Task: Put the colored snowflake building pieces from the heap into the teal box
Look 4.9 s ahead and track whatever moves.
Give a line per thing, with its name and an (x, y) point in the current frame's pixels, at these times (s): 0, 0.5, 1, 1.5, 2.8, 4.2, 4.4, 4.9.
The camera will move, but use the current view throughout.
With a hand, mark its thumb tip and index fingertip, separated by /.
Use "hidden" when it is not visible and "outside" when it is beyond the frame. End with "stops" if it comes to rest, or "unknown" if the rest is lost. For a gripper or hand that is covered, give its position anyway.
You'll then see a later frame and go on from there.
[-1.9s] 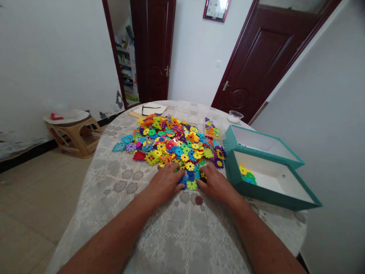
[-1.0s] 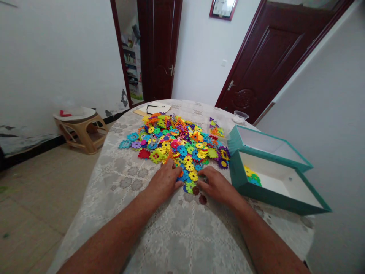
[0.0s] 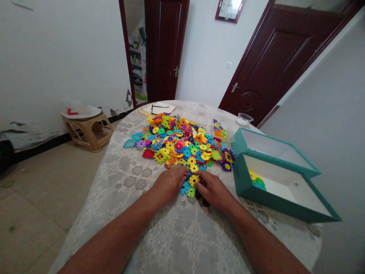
handful of mixed-color snowflake pieces: (190, 184) (192, 188) (197, 192) (193, 191) (194, 191) hidden hidden hidden
small bunch of light blue snowflake pieces: hidden hidden (189, 191) (186, 188) (182, 175) (183, 170) (190, 173) (239, 164)
left hand: (186, 177)/(189, 175) (184, 188)/(193, 172) (188, 201)/(185, 185) (183, 194)/(185, 186) (184, 177)/(180, 183) (184, 170)/(177, 179) (192, 174)/(191, 182) (183, 186)/(185, 182)
right hand: (198, 184)/(192, 176) (197, 182)/(197, 183) (204, 195)/(205, 197) (193, 199)/(190, 187) (193, 198)/(189, 190) (250, 163)/(246, 150) (197, 189)/(194, 168) (235, 164)/(233, 157)

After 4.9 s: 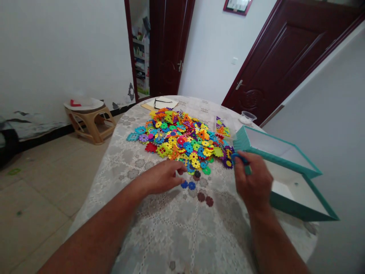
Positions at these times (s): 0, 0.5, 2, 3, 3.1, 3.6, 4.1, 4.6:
small bunch of dark blue snowflake pieces: (188, 185) (189, 184) (192, 178) (261, 160) hidden hidden hidden hidden
left hand: (185, 180)/(187, 176) (183, 187)/(186, 184) (187, 183)/(190, 180) (177, 167)/(181, 161) (177, 169)/(182, 163) (178, 166)/(179, 168) (175, 155)/(177, 157) (183, 164)/(185, 166)
right hand: (238, 161)/(236, 154) (233, 162)/(229, 158) (198, 176)/(192, 175) (262, 159)/(260, 155) (260, 158)/(257, 151) (203, 171)/(202, 165) (207, 173)/(207, 171) (206, 172)/(208, 168)

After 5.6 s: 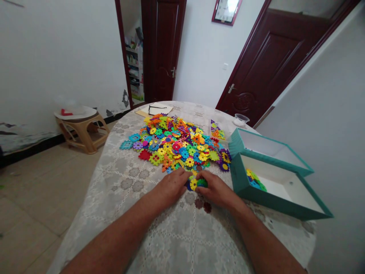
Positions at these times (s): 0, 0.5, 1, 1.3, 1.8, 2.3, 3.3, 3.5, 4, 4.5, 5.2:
handful of green, yellow and blue snowflake pieces: (196, 183) (195, 185) (195, 178) (205, 176) (200, 177) hidden hidden hidden hidden hidden hidden
left hand: (184, 187)/(193, 178) (185, 186)/(197, 178) (187, 179)/(194, 172) (185, 170)/(189, 169) (191, 175)/(194, 172) (178, 174)/(181, 163) (178, 180)/(179, 176) (179, 177)/(181, 173) (164, 167)/(160, 154) (165, 169)/(168, 161) (179, 176)/(182, 165)
right hand: (198, 189)/(196, 182) (194, 192)/(195, 190) (195, 184)/(194, 185) (201, 177)/(198, 170) (199, 178)/(195, 177) unknown

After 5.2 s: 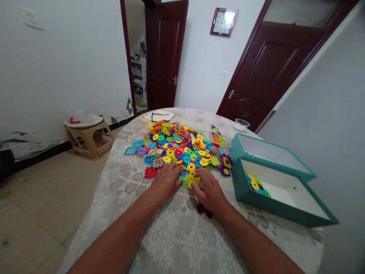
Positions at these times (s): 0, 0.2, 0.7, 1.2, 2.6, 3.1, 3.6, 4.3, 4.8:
yellow-green square building pieces: (192, 180) (193, 180) (193, 181) (223, 158) hidden hidden hidden hidden hidden
stack of mostly yellow snowflake pieces: hidden hidden hidden hidden hidden hidden (201, 175) (211, 174) (217, 178)
left hand: (181, 181)/(184, 170) (182, 181)/(184, 172) (181, 177)/(181, 175) (186, 167)/(186, 169) (156, 158)/(158, 151) (168, 172)/(168, 162) (184, 188)/(186, 181) (178, 183)/(183, 175) (177, 180)/(181, 178)
right hand: (195, 184)/(194, 178) (194, 184)/(193, 175) (191, 188)/(191, 177) (223, 164)/(223, 158) (226, 131)/(225, 128) (202, 167)/(204, 158) (206, 178)/(204, 173) (213, 173)/(209, 169) (217, 178)/(214, 177)

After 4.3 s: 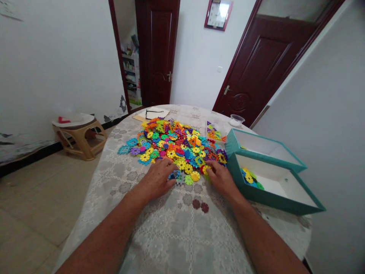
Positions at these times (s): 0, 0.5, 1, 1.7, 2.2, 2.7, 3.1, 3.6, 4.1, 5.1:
stack of mostly yellow snowflake pieces: (206, 170) (213, 174) (211, 172) (197, 176) (194, 176) (191, 174) (188, 172) (189, 176) (191, 177) (247, 158)
left hand: (174, 180)/(178, 172) (173, 177)/(177, 175) (173, 180)/(178, 174) (176, 183)/(179, 168) (175, 176)/(179, 171) (165, 177)/(173, 168) (166, 178)/(173, 169) (174, 168)/(173, 171) (180, 172)/(179, 175) (155, 181)/(156, 176)
right hand: (208, 169)/(204, 165) (212, 173)/(210, 173) (211, 172)/(209, 174) (196, 179)/(194, 172) (194, 177)/(190, 172) (192, 176)/(192, 175) (189, 177)/(186, 167) (189, 177)/(187, 177) (190, 179)/(188, 177) (241, 159)/(243, 157)

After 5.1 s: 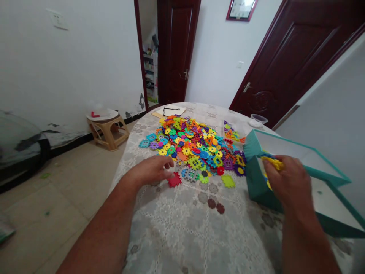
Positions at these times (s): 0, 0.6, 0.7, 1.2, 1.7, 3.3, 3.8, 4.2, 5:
stack of mostly yellow snowflake pieces: (273, 161) (285, 189) stops
red square building piece: (174, 180) (184, 177) (190, 179) (196, 178) (192, 178) (214, 170) (212, 173) (209, 179) (224, 172)
lime green square lattice piece: (194, 162) (194, 162) (194, 162) (194, 162) (194, 162) (203, 172) (202, 167) (199, 175) (204, 176)
left hand: (173, 174)/(173, 170) (185, 187)/(183, 177) (190, 189)/(187, 180) (175, 162)/(174, 157) (180, 168)/(181, 153) (200, 178)/(207, 158) (199, 173)/(203, 158) (196, 181)/(206, 166) (205, 170)/(206, 168)
right hand: (264, 161)/(267, 160) (245, 166)/(242, 159) (223, 175)/(218, 165) (201, 182)/(196, 176) (198, 180)/(195, 175) (213, 170)/(211, 171) (213, 175)/(210, 173) (207, 183)/(200, 174) (211, 175)/(209, 162)

